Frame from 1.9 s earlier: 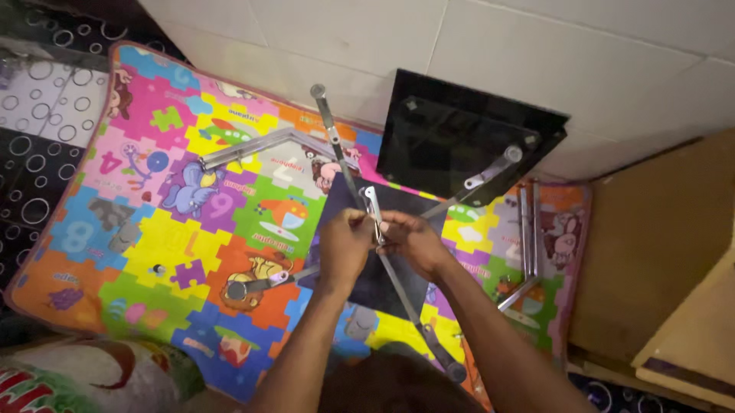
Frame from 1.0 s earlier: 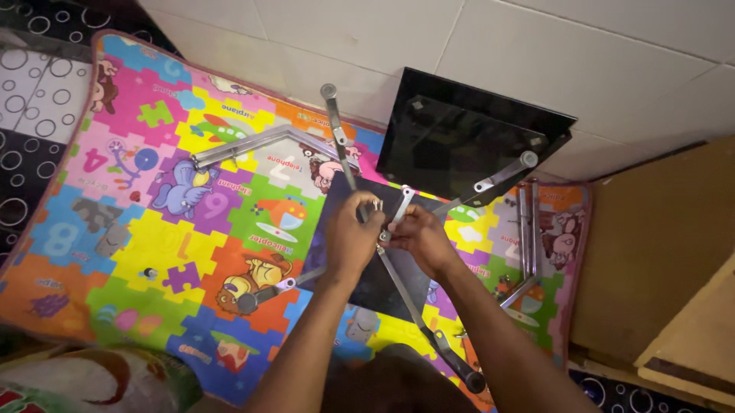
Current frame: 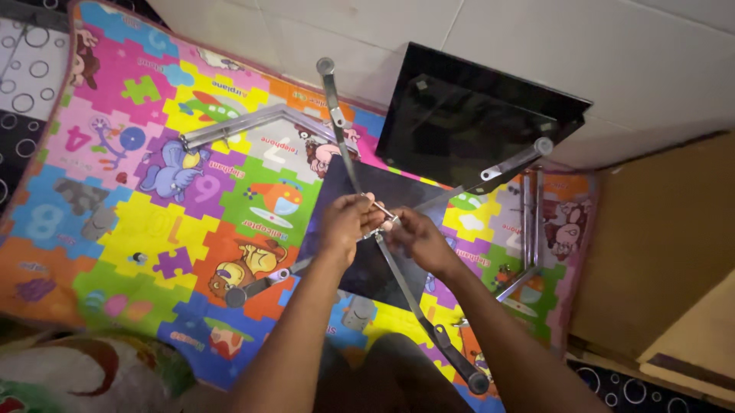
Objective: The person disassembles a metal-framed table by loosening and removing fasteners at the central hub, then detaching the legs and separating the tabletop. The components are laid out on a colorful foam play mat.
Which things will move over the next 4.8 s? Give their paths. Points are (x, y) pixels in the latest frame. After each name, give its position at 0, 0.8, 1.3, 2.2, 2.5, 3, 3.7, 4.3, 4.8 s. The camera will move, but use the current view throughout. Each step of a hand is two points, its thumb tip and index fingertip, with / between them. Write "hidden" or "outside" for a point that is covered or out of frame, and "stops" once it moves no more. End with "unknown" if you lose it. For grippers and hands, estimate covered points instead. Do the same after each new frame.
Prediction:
small silver metal tool: (384, 212) (387, 239) (374, 231) (378, 230) (377, 229) (376, 229) (379, 231) (377, 227) (395, 242)
left hand: (369, 196)/(371, 200) (342, 264)/(335, 252) (318, 258)/(319, 248) stops
right hand: (389, 227)/(383, 223) (382, 237)/(387, 234) (368, 232)/(374, 240) (373, 233)/(384, 233) (373, 233)/(383, 234) (387, 232)/(387, 229) (379, 237)/(384, 226) (385, 231)/(388, 228) (394, 230)/(392, 239)

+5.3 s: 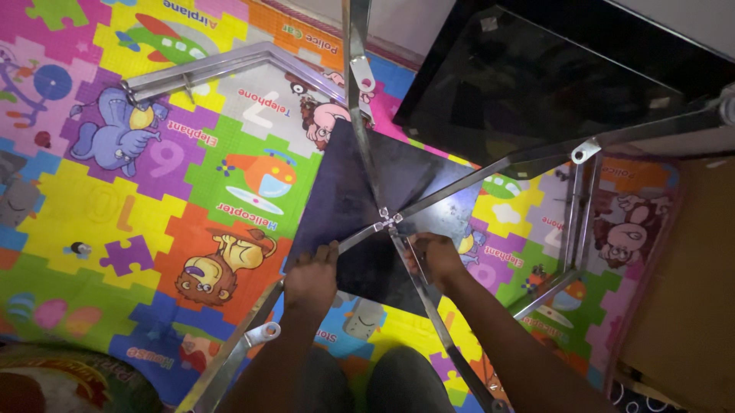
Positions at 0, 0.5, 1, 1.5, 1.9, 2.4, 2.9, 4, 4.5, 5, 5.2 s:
small silver metal tool: (417, 258) (401, 252) (393, 236) (391, 239) (391, 234) (392, 238) (391, 231) (390, 232) (392, 231) (419, 253) (419, 248)
left hand: (326, 269)/(331, 243) (326, 267)/(331, 242) (325, 269)/(329, 243) (323, 267)/(327, 239) (322, 268)/(327, 240) (323, 265)/(328, 240) (322, 266)/(325, 242) (323, 265)/(325, 240) (351, 263)/(351, 240) (409, 259)/(414, 246) (413, 258)/(414, 240)
right hand: (415, 239)/(407, 239) (395, 242)/(395, 243) (389, 231)/(394, 246) (388, 241)/(397, 242) (389, 240)/(399, 244) (391, 244)/(397, 238) (392, 245)/(396, 238) (394, 240)/(401, 237) (391, 246)/(389, 236) (409, 261)/(412, 248) (413, 256)/(422, 239)

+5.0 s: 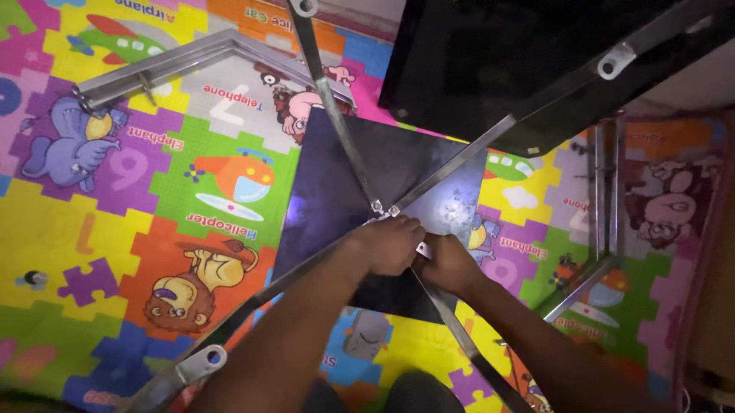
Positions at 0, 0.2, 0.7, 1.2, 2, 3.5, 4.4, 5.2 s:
small silver metal tool: (423, 249) (423, 244) (431, 244) (434, 246) (433, 241) (419, 210) (397, 196) (396, 242)
left hand: (412, 257)/(416, 242) (417, 256)/(417, 235) (436, 258)/(416, 233) (434, 259)/(427, 238) (435, 246)/(430, 230) (389, 238)/(384, 225) (383, 235)/(381, 218) (370, 227)/(382, 228)
right hand: (412, 259)/(415, 245) (417, 254)/(426, 233) (423, 275)/(415, 280) (447, 236)/(429, 255) (445, 230)/(430, 243) (416, 202)/(425, 197) (386, 201)/(388, 183) (419, 232)/(413, 230)

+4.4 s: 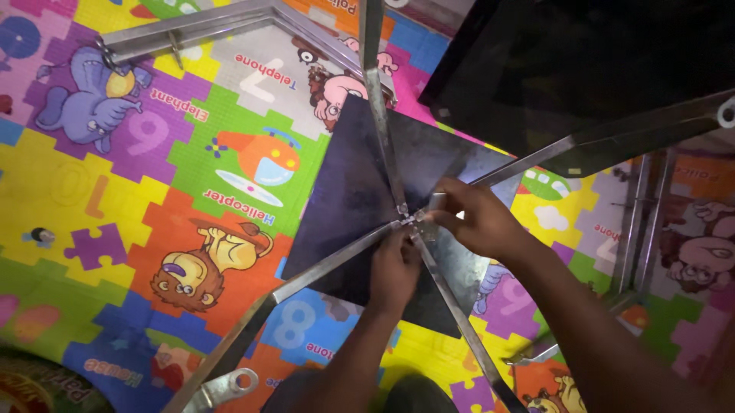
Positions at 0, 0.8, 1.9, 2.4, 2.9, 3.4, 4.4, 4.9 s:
small silver metal tool: (440, 213) (423, 256) (409, 234) (394, 225) hidden hidden hidden (425, 184)
left hand: (411, 247)/(411, 229) (396, 235)/(408, 238) (390, 252)/(385, 250) (400, 315)/(367, 252) (404, 313)/(373, 250) (404, 314)/(373, 250) (400, 314)/(381, 253) (398, 314)/(376, 254)
right hand: (428, 217)/(432, 198) (452, 251)/(444, 247) (407, 241)/(400, 220) (385, 227)/(406, 232) (396, 233)/(406, 229) (395, 231)/(404, 230) (416, 229)/(418, 223) (405, 231)/(405, 223)

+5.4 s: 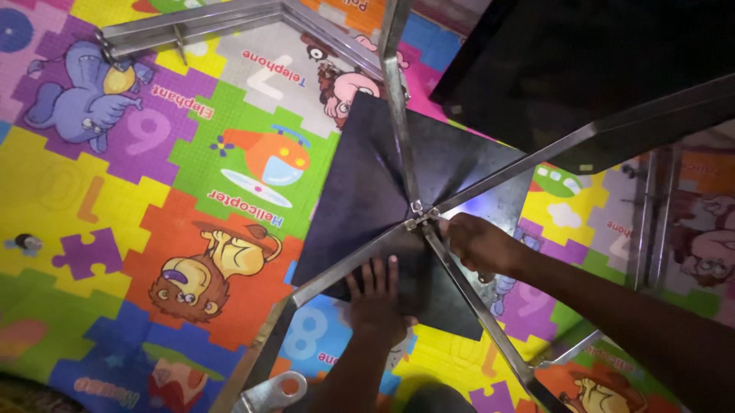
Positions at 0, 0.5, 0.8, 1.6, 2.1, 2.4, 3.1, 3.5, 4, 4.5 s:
small silver metal tool: (442, 228) (426, 221) (427, 223) (426, 222) (425, 222) (436, 211) (431, 204) (423, 206) (413, 208) (411, 212)
right hand: (447, 228)/(445, 238) (434, 236)/(430, 232) (426, 228)/(439, 252) (429, 237)/(435, 235) (433, 231)/(438, 220) (443, 211)/(438, 207) (425, 208)/(438, 203) (396, 202)/(417, 231) (399, 221)/(405, 215) (411, 214)/(421, 217)

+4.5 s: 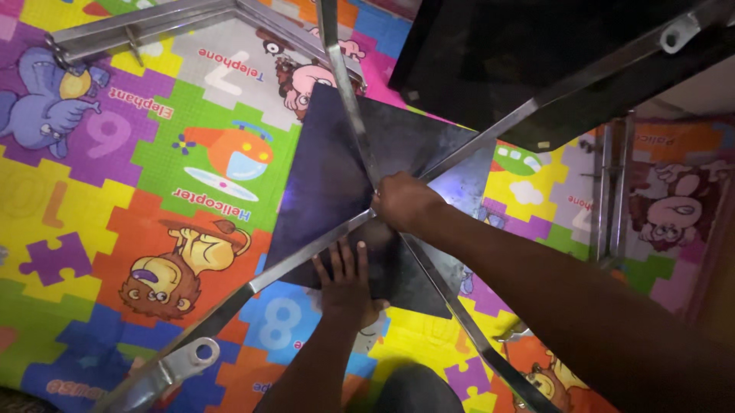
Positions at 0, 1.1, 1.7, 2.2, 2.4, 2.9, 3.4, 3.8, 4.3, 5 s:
small silver metal tool: (377, 197) hidden hidden hidden hidden hidden (399, 196) (473, 224) (487, 261) (481, 249)
left hand: (388, 304)/(358, 242) (390, 302)/(362, 242) (391, 301)/(363, 241) (391, 302)/(362, 242) (392, 301)/(366, 241) (393, 298)/(366, 240) (393, 300)/(365, 241) (389, 298)/(360, 244) (392, 264)/(377, 268) (373, 205)/(371, 196)
right hand: (377, 199)/(388, 202) (394, 209)/(395, 199) (399, 209)/(399, 199) (398, 204)/(398, 194) (411, 192)/(397, 179) (408, 190)/(400, 184) (394, 211)/(396, 184) (472, 224)/(474, 237) (496, 231)/(482, 244) (492, 232)/(478, 249)

